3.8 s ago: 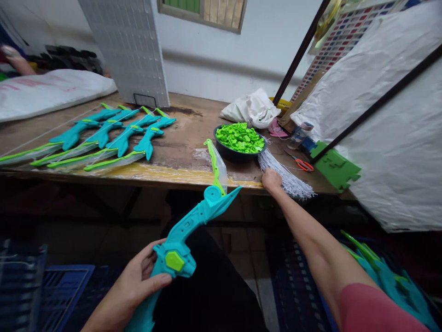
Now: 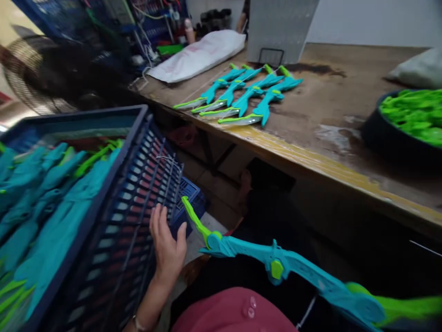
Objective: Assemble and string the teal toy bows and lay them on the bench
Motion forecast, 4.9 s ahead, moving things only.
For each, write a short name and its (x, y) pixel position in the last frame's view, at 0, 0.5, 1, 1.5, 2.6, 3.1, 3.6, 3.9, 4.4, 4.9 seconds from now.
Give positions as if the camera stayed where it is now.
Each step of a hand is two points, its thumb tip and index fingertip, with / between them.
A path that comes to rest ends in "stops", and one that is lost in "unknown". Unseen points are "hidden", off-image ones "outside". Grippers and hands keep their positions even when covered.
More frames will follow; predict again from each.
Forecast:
teal and green toy bow: (278, 265) (283, 263) (154, 240) (158, 238) (241, 248) (237, 265) (233, 283) (218, 286) (222, 287) (220, 284)
white bowstring: hidden (299, 208) (256, 267) (253, 268) (250, 264) (277, 239) (192, 234) (296, 272) (313, 271) (293, 256)
left hand: (184, 220)/(170, 206) (157, 194)/(179, 198) (122, 234)/(158, 244) (128, 234)/(158, 244) (139, 219)/(167, 231) unknown

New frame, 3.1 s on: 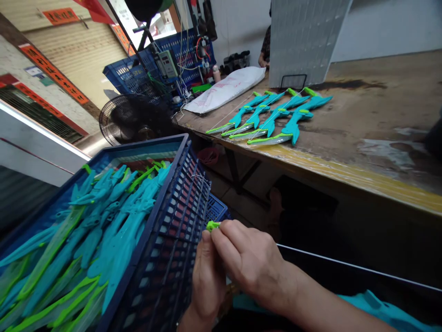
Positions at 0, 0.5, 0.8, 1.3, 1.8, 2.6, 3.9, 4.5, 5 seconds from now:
teal and green toy bow: (285, 295) (282, 317) (265, 316) (271, 318) (267, 311) (272, 311) outside (257, 271) (352, 226)
white bowstring: (338, 262) (265, 241) (372, 299) (394, 309) (361, 288) (362, 292) (439, 330) (294, 272) (272, 183)
right hand: (215, 245)/(214, 242) (268, 196)/(264, 208) (244, 233)/(241, 242) (233, 236)/(247, 240) (243, 238)/(243, 250) (247, 232)/(246, 245) (279, 250)/(279, 255) (307, 259)/(312, 262) (323, 277)/(346, 297)

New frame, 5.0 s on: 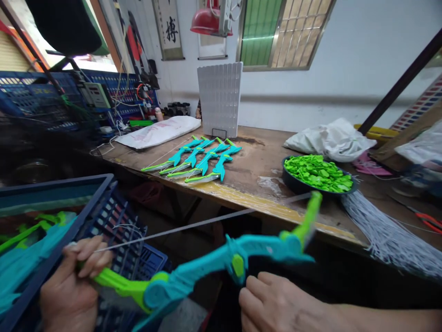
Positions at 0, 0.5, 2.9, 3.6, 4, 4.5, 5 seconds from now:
teal and green toy bow: (235, 260) (235, 178) (244, 162) stops
teal and green toy bow: hidden hidden hidden outside (236, 217) (236, 240) (237, 253)
white bowstring: (204, 222) (207, 174) hidden hidden hidden hidden hidden
small green plastic cap: hidden hidden hidden (275, 175) (269, 246) (254, 251) (246, 263)
left hand: (87, 242)/(80, 254) (163, 187)/(167, 195) unknown
right hand: (240, 313)/(254, 324) (266, 210)/(266, 204) unknown

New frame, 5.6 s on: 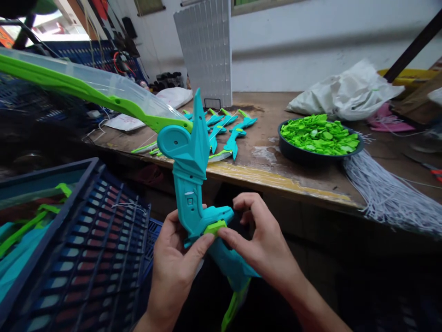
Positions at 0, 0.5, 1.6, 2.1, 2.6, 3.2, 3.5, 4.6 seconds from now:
teal and green toy bow: (207, 223) (200, 226) hidden (178, 231) (176, 244) (203, 254) (205, 261) (210, 268)
small green plastic cap: hidden hidden hidden hidden hidden (212, 256) (212, 265) (217, 272)
right hand: (221, 228)/(230, 212) (207, 233)/(210, 220) (295, 145)/(295, 141) (293, 147)/(296, 143) (304, 139)/(302, 136) (214, 249)/(215, 248) (215, 255)/(216, 258) (214, 264)/(205, 254)

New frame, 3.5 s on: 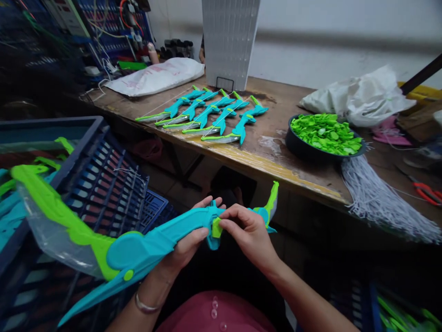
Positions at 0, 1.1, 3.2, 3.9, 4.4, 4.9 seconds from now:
teal and green toy bow: (210, 224) (209, 234) (214, 241) (195, 220) (119, 194) (216, 252)
small green plastic cap: (216, 228) (215, 238) (217, 247) (197, 225) hidden hidden
left hand: (208, 228)/(211, 198) (216, 238)/(215, 231) (212, 243)/(211, 231) (188, 203)/(199, 201) (132, 172)/(139, 174) (236, 269)/(218, 248)
right hand: (220, 220)/(220, 223) (214, 231)/(206, 222) (216, 246)/(217, 223) (348, 189)/(352, 196) (352, 191)/(353, 194) (366, 203)/(361, 202)

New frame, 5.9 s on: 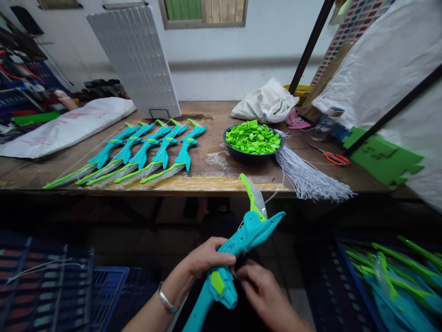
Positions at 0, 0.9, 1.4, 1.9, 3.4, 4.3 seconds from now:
teal and green toy bow: (219, 279) (222, 319) (223, 315) (223, 315) (223, 317) (219, 322)
white bowstring: (269, 198) (233, 266) (233, 262) (233, 261) (234, 262) (241, 265)
left hand: (238, 261)/(238, 260) outside/(211, 324) outside/(214, 322) outside/(213, 320) outside/(216, 322) outside/(217, 331)
right hand: (243, 280)/(236, 285) (224, 238)/(222, 239) (225, 235)/(223, 238) (225, 235)/(223, 238) (224, 236)/(223, 238) (244, 224)/(245, 222)

